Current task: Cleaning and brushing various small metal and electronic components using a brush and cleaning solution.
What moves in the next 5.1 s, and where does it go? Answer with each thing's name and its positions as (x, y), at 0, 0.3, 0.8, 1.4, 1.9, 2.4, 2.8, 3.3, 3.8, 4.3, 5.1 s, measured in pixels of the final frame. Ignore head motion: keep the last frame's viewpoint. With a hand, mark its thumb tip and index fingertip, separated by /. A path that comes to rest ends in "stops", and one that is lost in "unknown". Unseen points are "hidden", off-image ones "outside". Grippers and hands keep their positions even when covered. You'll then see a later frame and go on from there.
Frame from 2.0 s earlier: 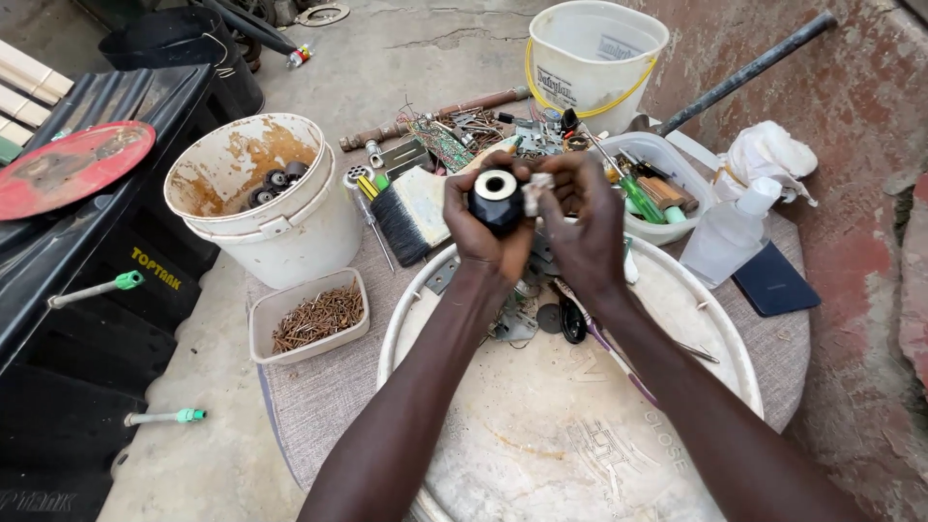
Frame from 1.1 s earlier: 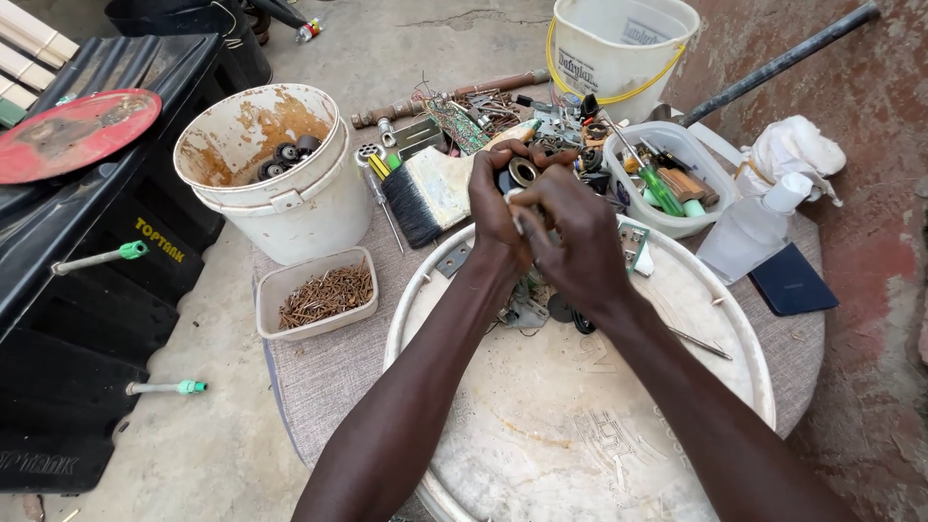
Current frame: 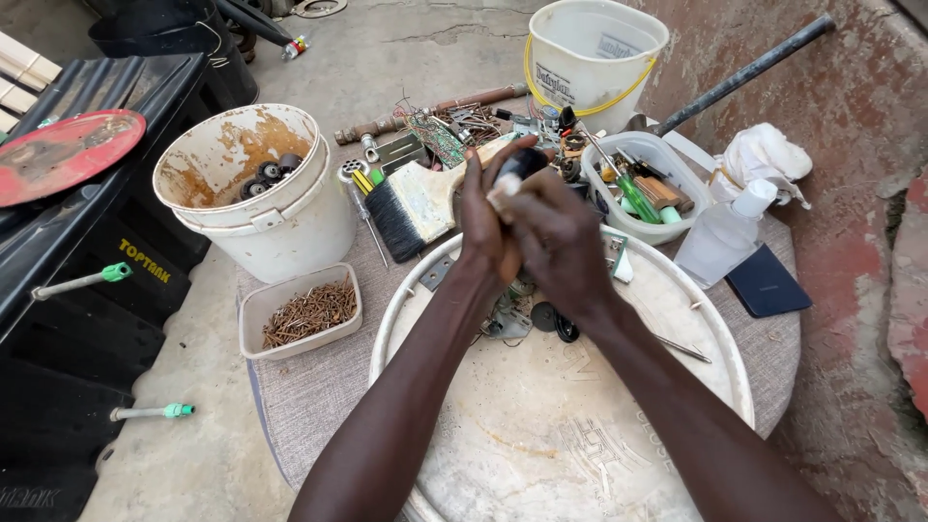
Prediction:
black round knob with metal collar: (523, 170) (523, 194) (530, 196) (517, 185) (518, 193) (514, 184) (528, 183) (533, 189) (523, 191) (532, 206) (573, 190)
small white cleaning wad: (505, 191) (542, 170) (550, 166) (557, 159) (536, 178) (521, 186) (598, 141) (592, 148) hidden hidden hidden
left hand: (467, 152)/(532, 137) (483, 153)/(544, 150) (497, 153)/(537, 165) (455, 143)/(524, 150) (510, 160)/(545, 152) (497, 168)/(533, 156) (491, 142)/(557, 139) (500, 145)/(553, 159) (547, 181)/(534, 159) (501, 160)/(517, 132) (587, 213)/(570, 158)
right hand: (505, 203)/(491, 199) (551, 172)/(537, 163) (555, 167)/(551, 156) (561, 163)/(557, 152) (530, 187)/(529, 186) (522, 195)/(518, 200) (601, 142)/(599, 141) (590, 147)/(591, 143) (666, 295)/(659, 291) (521, 243)/(514, 165) (611, 167)/(577, 184)

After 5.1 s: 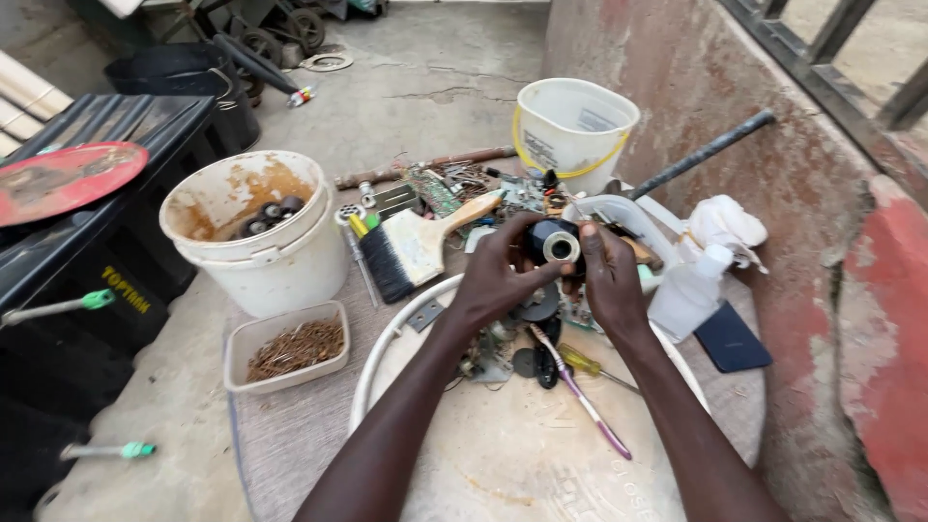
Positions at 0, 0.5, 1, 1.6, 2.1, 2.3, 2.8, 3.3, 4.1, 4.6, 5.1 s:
black round knob with metal collar: (554, 244) (537, 255) (377, 184) (210, 197) (246, 227) hidden hidden hidden hidden hidden hidden
wide grey metal sink strainer: hidden hidden hidden hidden hidden hidden (461, 330) (486, 327) (531, 273) (554, 252) (548, 255)
small white and grey sink strainer: (349, 213) (349, 213) (349, 213) (349, 213) (349, 213) (349, 213) (349, 213) (349, 213) (349, 213) (349, 213) (359, 191)
left hand: (566, 265)/(552, 215) (517, 223)/(529, 229) (473, 227)/(478, 238) (479, 209)/(491, 209) (478, 212)/(488, 214) (495, 220)/(500, 217) (481, 221)/(481, 226) (480, 229)/(483, 235) (524, 243)/(539, 245) (512, 223)/(518, 224) (374, 208)/(369, 203)
right hand: (588, 225)/(558, 238) (548, 249)/(537, 232) (363, 195)/(365, 163) (204, 188)/(195, 191) (254, 250)/(237, 269) (226, 231)/(213, 236) (481, 248)/(466, 244) (490, 322)/(480, 315) (547, 256)/(542, 254) (554, 244)/(562, 235) (550, 247)/(551, 240)

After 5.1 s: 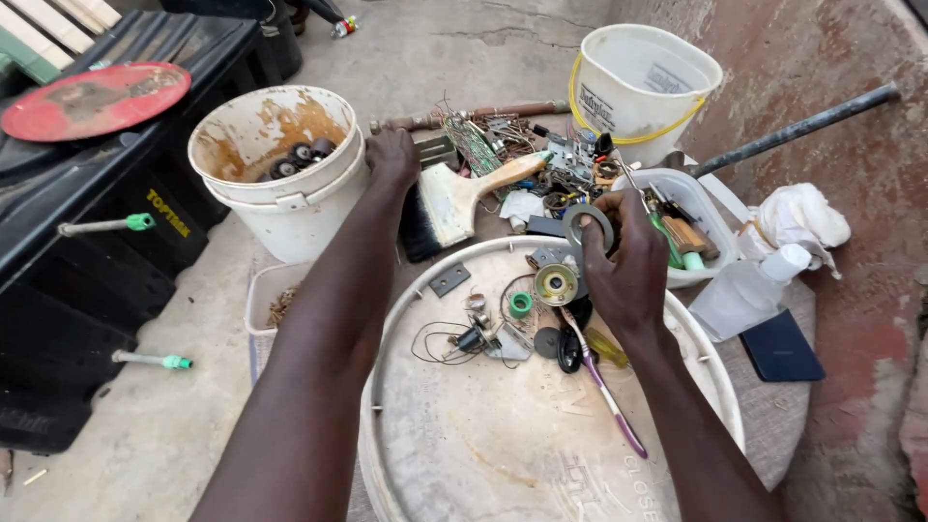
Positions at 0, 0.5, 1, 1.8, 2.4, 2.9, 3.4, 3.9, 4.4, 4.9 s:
wide grey metal sink strainer: (589, 229) (588, 235) (586, 231) (627, 197) (627, 232) (602, 243) (623, 233) (625, 235) (620, 258) (636, 335)
small white and grey sink strainer: (388, 129) (405, 102) (421, 77) (582, 172) (587, 188) (580, 208) (564, 187) (557, 202) (543, 194) (521, 210)
left hand: (409, 153)/(403, 148) (401, 151)/(396, 149) (419, 97)/(417, 74) (555, 188)/(573, 157) (559, 183)/(585, 170) (556, 182)/(582, 204) (531, 164)/(570, 180) (526, 162)/(574, 176) (545, 181)/(556, 168) (538, 192)/(548, 183)
right hand: (592, 219)/(595, 212) (589, 225)/(593, 221) (588, 224)/(596, 219) (646, 204)/(624, 168) (601, 217)/(587, 186) (577, 231)/(570, 207) (591, 215)/(591, 206) (592, 209)/(590, 207) (605, 221)/(595, 223) (613, 303)/(603, 295)

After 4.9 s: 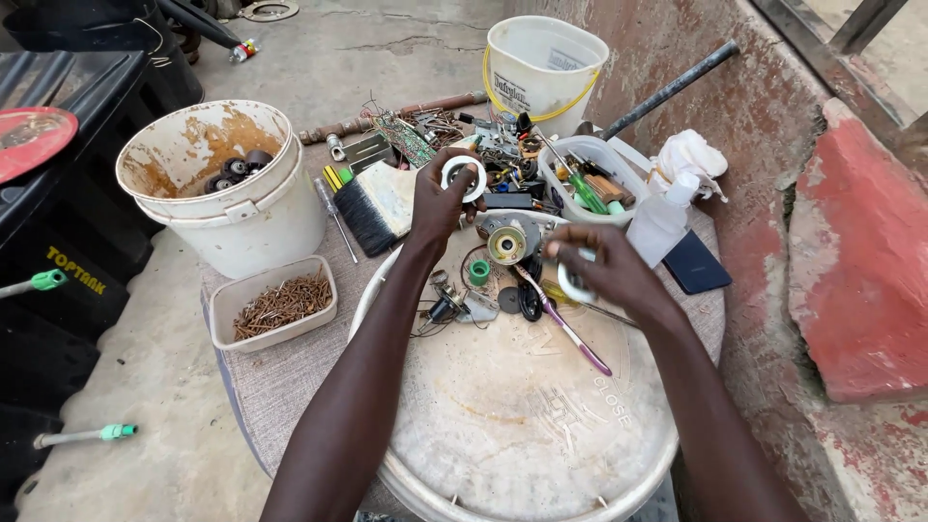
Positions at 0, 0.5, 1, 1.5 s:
wide grey metal sink strainer: (579, 276) (540, 360) stops
small white and grey sink strainer: (463, 178) (450, 182) (389, 160) (354, 216)
wide paintbrush with wooden handle: (383, 202) (383, 202) (383, 202) (389, 183)
left hand: (472, 168)/(479, 158) (436, 156)/(457, 158) (366, 145)/(392, 132) (323, 210)/(351, 188)
right hand: (555, 250)/(545, 246) (529, 350)/(510, 317) (524, 259)/(520, 248) (403, 209)/(414, 207)

